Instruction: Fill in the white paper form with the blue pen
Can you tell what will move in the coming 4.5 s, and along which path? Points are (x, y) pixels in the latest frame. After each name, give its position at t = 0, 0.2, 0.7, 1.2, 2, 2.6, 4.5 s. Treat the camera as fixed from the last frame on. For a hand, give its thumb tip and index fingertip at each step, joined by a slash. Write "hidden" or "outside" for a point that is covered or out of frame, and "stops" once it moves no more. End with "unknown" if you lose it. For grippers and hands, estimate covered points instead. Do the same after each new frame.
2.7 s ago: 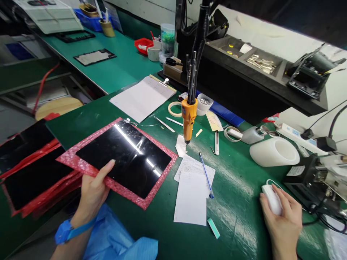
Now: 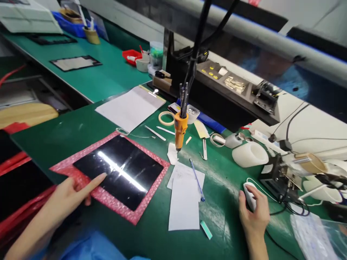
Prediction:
black tablet screen on pink bubble wrap: (118, 171) (125, 170) stops
blue pen: (197, 180) (197, 180) (198, 182) (206, 203) (209, 203) (208, 203) (203, 205)
left hand: (104, 173)/(80, 195) (92, 174)/(79, 184) (175, 206)/(180, 198) (178, 201)/(176, 192) (176, 199)/(177, 192) (175, 200)/(176, 193) (177, 206)/(181, 198)
right hand: (240, 191)/(242, 186) (209, 181)/(208, 174) (196, 172)/(191, 172) (181, 185)/(184, 193) (180, 187)/(190, 199) (180, 187)/(189, 199) (185, 189)/(190, 201)

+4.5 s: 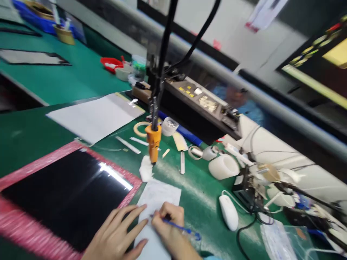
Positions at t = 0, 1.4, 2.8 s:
blue pen: (177, 226) (177, 223) (184, 230)
left hand: (144, 234)/(150, 222) (143, 227)/(146, 215) (142, 227)/(149, 216)
right hand: (155, 210)/(161, 225) (154, 206)/(163, 221) (160, 203)/(164, 215)

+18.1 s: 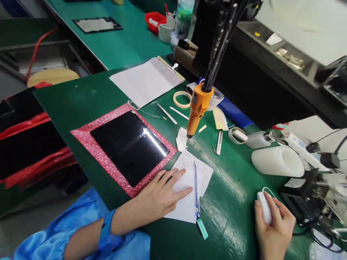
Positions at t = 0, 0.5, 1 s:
left hand: (175, 192)/(190, 186) (176, 188)/(182, 168) (176, 187)/(180, 170)

